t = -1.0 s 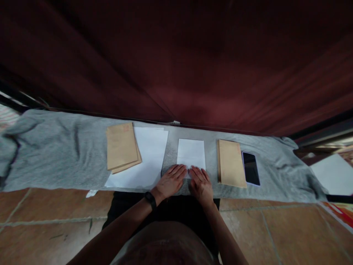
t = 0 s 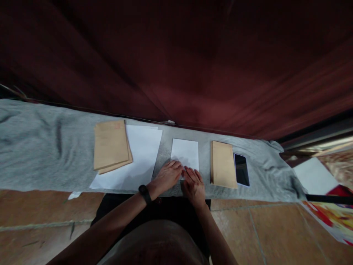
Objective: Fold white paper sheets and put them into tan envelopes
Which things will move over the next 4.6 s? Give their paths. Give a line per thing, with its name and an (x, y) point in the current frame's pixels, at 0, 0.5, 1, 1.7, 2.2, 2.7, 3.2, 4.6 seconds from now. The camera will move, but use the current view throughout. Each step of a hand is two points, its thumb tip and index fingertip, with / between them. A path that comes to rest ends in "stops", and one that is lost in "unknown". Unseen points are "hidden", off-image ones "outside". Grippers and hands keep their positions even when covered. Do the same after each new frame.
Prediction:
folded white paper sheet: (185, 158) (185, 159) (185, 159) (185, 158) (185, 158) (184, 159) (185, 159) (179, 150)
left hand: (181, 173)/(183, 171) (186, 163)/(190, 154) (184, 156)/(185, 146) (176, 178)/(182, 172) (177, 182)/(182, 174) (177, 182)/(183, 173) (178, 182)/(182, 173) (166, 168)/(159, 153)
right hand: (186, 181)/(182, 171) (186, 181)/(182, 171) (186, 181)/(182, 172) (186, 182)/(181, 173) (180, 172)/(176, 163) (178, 153)/(176, 144) (175, 157)/(171, 149) (186, 133)/(184, 132)

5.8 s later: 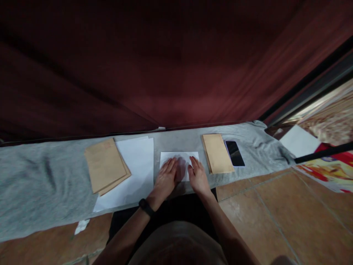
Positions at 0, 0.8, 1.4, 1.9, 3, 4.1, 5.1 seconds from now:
left hand: (175, 173)/(180, 163) (180, 167)/(181, 156) (179, 167)/(175, 156) (179, 168)/(174, 156) (174, 167)/(167, 156) (176, 166)/(172, 154) (183, 178)/(183, 166)
right hand: (190, 167)/(189, 156) (178, 164)/(178, 155) (183, 164)/(186, 154) (189, 165)/(196, 155) (188, 168)/(192, 157) (190, 169)/(195, 158) (185, 171)/(184, 162)

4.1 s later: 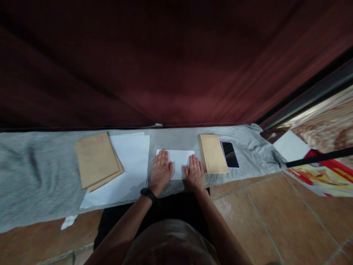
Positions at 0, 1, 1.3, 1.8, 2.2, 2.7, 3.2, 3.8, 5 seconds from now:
left hand: (171, 164)/(168, 152) (177, 176)/(179, 164) (178, 176)/(175, 164) (175, 177)/(168, 164) (173, 178)/(170, 164) (174, 178)/(170, 164) (179, 166)/(179, 156) (170, 165)/(166, 153) (176, 179)/(177, 168)
right hand: (186, 168)/(191, 157) (180, 170)/(180, 160) (184, 171)/(187, 160) (187, 171)/(192, 160) (173, 170)/(173, 159) (182, 164)/(185, 154) (184, 165)/(187, 155) (184, 165)/(188, 154) (191, 175)/(195, 165)

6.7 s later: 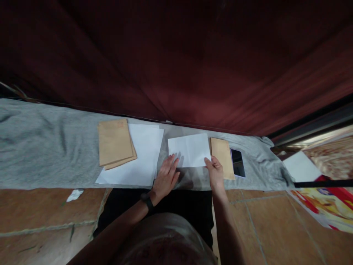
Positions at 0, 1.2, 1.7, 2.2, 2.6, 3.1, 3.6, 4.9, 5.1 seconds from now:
folded white paper sheet: (189, 151) (184, 160) (183, 160) (184, 161) (183, 162) (183, 160) (183, 158) (181, 154) (181, 154)
left hand: (178, 173)/(179, 159) (195, 165)/(198, 158) (185, 155)/(185, 146) (178, 183)/(183, 172) (173, 180)/(180, 175) (172, 176)/(174, 174) (172, 165)/(170, 168) (172, 151)/(168, 151) (171, 150)/(168, 150)

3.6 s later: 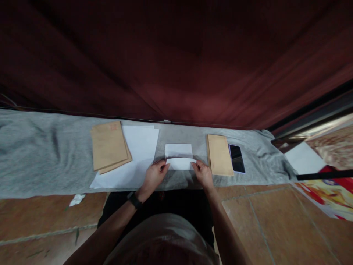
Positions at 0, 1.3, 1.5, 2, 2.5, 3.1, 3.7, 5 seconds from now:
left hand: (168, 165)/(167, 169) (167, 151)/(164, 151) (167, 150)/(164, 150) (167, 149)/(164, 151) (167, 149)/(164, 150) (179, 162)/(181, 153) (185, 167)/(182, 154) (180, 166)/(181, 155)
right hand: (192, 164)/(193, 167) (189, 149)/(193, 153) (189, 149)/(193, 151) (190, 149)/(193, 150) (179, 159)/(181, 149) (181, 160)/(182, 150) (184, 158)/(185, 149) (179, 156)/(179, 148)

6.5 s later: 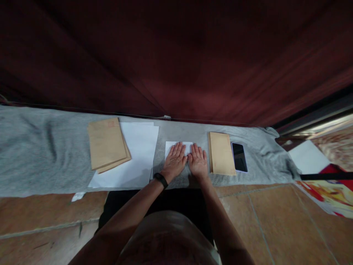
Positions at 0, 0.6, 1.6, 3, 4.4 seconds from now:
left hand: (186, 158)/(185, 147) (177, 157)/(174, 146) (177, 158)/(175, 146) (178, 158)/(175, 146) (178, 159)/(178, 156)
right hand: (190, 156)/(192, 146) (190, 156)/(192, 146) (188, 160)/(192, 150) (192, 154)/(193, 148) (174, 174)/(172, 168)

